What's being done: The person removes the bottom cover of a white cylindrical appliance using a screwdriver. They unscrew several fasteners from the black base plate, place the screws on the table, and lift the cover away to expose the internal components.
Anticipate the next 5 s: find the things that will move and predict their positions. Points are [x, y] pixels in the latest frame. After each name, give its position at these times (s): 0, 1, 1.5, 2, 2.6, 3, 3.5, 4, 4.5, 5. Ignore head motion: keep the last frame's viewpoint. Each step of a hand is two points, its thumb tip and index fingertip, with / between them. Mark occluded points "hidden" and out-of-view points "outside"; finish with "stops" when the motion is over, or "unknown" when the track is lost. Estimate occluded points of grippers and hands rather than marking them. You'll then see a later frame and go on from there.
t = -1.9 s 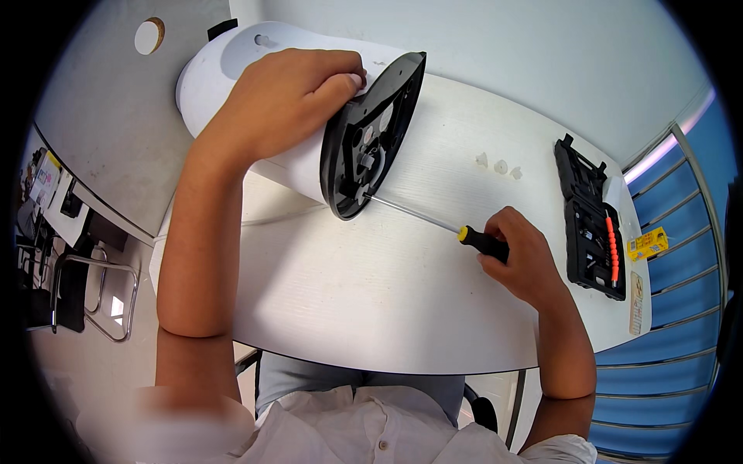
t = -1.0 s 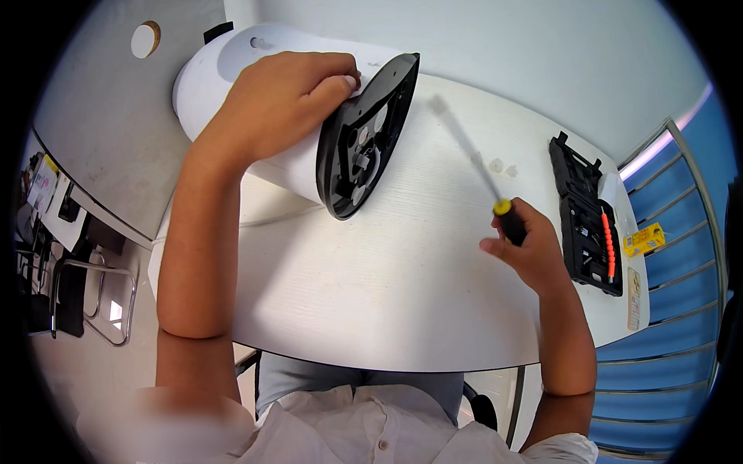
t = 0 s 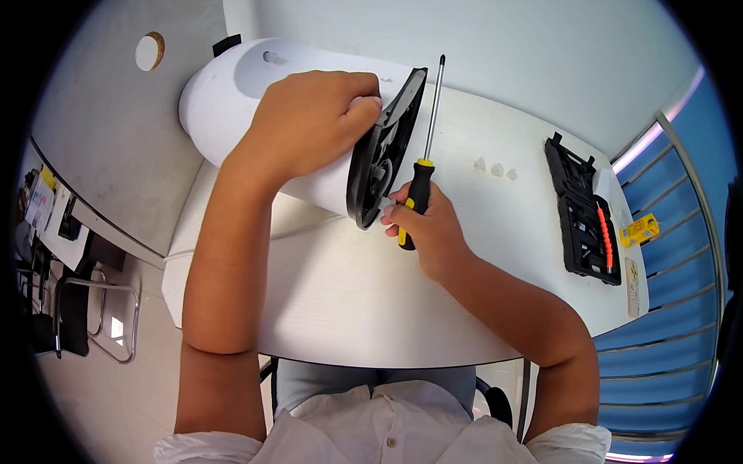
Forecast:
white cylindrical appliance with black base: [309, 139] [322, 128] [344, 132] [344, 132] [341, 132] [341, 131] stops
black and yellow screwdriver: [426, 159] [527, 135] [458, 219] [428, 247] [438, 237] [456, 209] [451, 211] [445, 212] [439, 209] [447, 213]
small translucent rubber foot: [387, 205] [501, 185] stops
left hand: [361, 103]/[362, 107] [361, 100]/[360, 107] [344, 103]/[354, 105] [305, 124]/[352, 89] [321, 119]/[354, 92] [325, 118]/[352, 90] [326, 117]/[352, 90] stops
right hand: [389, 208]/[400, 197] [521, 167]/[513, 162] [491, 242]/[487, 225] [464, 274]/[464, 257] [472, 268]/[470, 252] [488, 231]/[485, 208] [485, 232]/[483, 220] [475, 243]/[475, 223] [467, 245]/[471, 220] [479, 251]/[489, 222]

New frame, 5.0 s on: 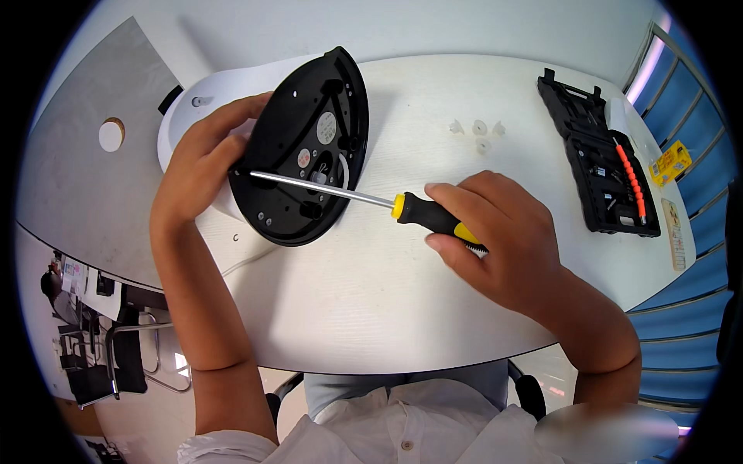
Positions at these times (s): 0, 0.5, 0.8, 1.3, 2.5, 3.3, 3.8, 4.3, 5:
white cylindrical appliance with black base: [269, 144] [270, 144] [254, 145] [252, 144] [258, 147] stops
black and yellow screwdriver: [387, 203] [382, 218] [395, 204] [398, 210] [392, 195] [396, 201] [400, 186] stops
right hand: [443, 237]/[441, 202] [457, 252]/[456, 220] [473, 233]/[467, 223] [463, 244]/[460, 224] [487, 250]/[483, 200] [484, 244]/[485, 186] [474, 229]/[473, 178] [474, 229]/[479, 190] [480, 216]/[482, 201]

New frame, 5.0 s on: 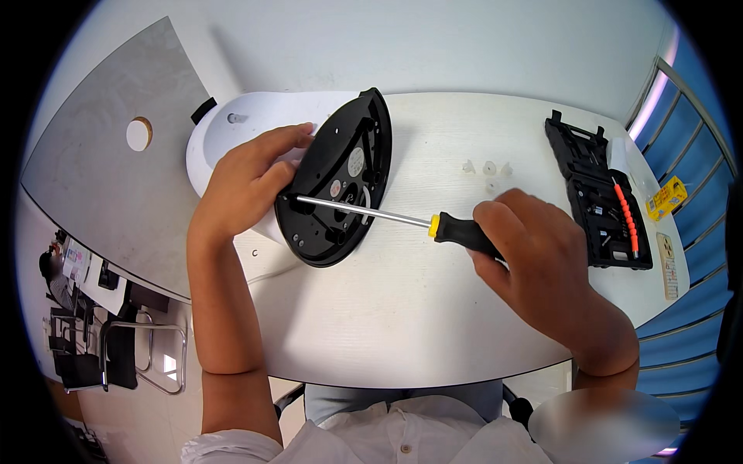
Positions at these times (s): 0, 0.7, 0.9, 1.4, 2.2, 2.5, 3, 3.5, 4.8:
white cylindrical appliance with black base: [295, 172] [295, 172] [295, 173] [294, 172] [295, 171] [295, 172] [291, 171] [281, 165] [281, 165]
black and yellow screwdriver: [424, 224] [426, 226] [426, 227] [426, 227] [427, 224] [431, 227] [489, 215] [513, 214] [495, 203]
small metal screw: hidden hidden hidden hidden hidden hidden [382, 190] [438, 201] [452, 210]
left hand: [288, 166]/[307, 134] [284, 168]/[306, 143] [284, 168]/[307, 141] [286, 166]/[307, 133] [289, 165]/[308, 132] [290, 166]/[308, 136] [290, 167]/[308, 135] [346, 201]/[367, 160] [304, 149]/[318, 91]
right hand: [487, 250]/[490, 238] [490, 249]/[491, 229] [490, 263]/[480, 234] [488, 250]/[486, 230] [488, 246]/[490, 230] [491, 249]/[496, 232] [542, 241]/[544, 222] [550, 230]/[546, 215] [524, 236]/[520, 211]

